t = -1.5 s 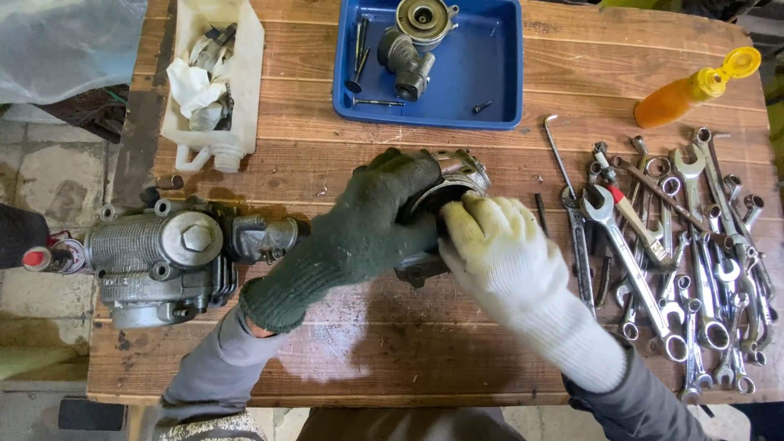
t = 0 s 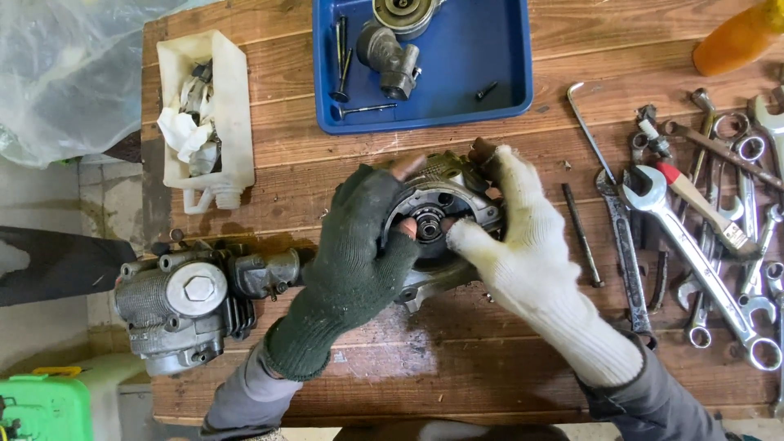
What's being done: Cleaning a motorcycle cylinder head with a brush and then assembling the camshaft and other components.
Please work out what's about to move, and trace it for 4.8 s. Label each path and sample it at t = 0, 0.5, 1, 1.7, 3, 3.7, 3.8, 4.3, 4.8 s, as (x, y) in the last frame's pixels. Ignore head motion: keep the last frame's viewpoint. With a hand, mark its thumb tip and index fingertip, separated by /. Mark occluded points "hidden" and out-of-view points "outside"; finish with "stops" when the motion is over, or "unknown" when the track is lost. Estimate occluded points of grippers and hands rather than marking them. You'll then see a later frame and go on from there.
grey metal cylinder head: (439, 230) (444, 229) (442, 227) (444, 229) (444, 228) (441, 232) (439, 233) (441, 228) (452, 220)
left hand: (411, 217)/(417, 158) (425, 244)/(412, 221) (439, 256)/(416, 219) (443, 257)/(427, 236) (447, 263)/(430, 231) (414, 258)/(417, 220) (411, 256)/(414, 220) (440, 257)/(442, 218) (436, 229)/(422, 194)
right hand: (453, 226)/(488, 146) (457, 236)/(496, 161) (463, 238)/(487, 164) (464, 251)/(478, 161) (462, 249)/(478, 161) (449, 262)/(472, 160) (449, 261)/(472, 159) (439, 260)/(483, 162) (487, 239)/(499, 148)

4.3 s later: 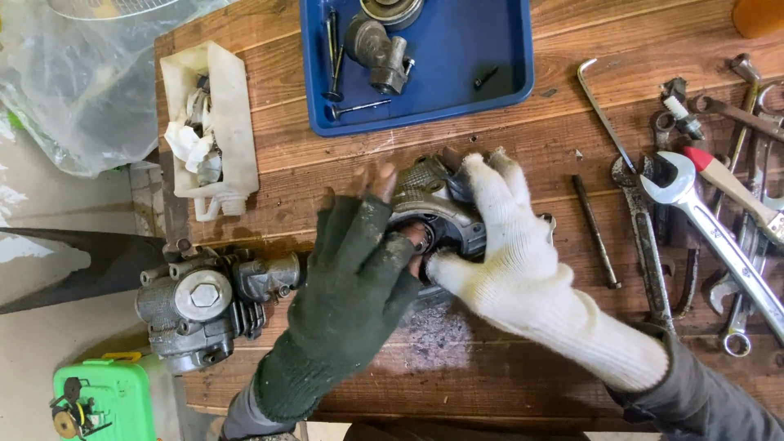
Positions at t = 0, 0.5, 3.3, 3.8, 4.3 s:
grey metal cylinder head: (426, 233) (431, 227) (428, 212) (423, 209) (425, 215)
steel camshaft with bearing: (418, 236) (417, 230) (424, 192) (412, 194) (415, 199)
left hand: (424, 263)/(421, 224) (416, 236)/(398, 200) (368, 194)/(368, 185) (377, 186)/(375, 199) (400, 211)/(391, 203)
right hand: (423, 267)/(471, 160) (471, 245)/(478, 148) (461, 217)/(482, 157) (458, 213)/(479, 154) (460, 223)/(479, 162)

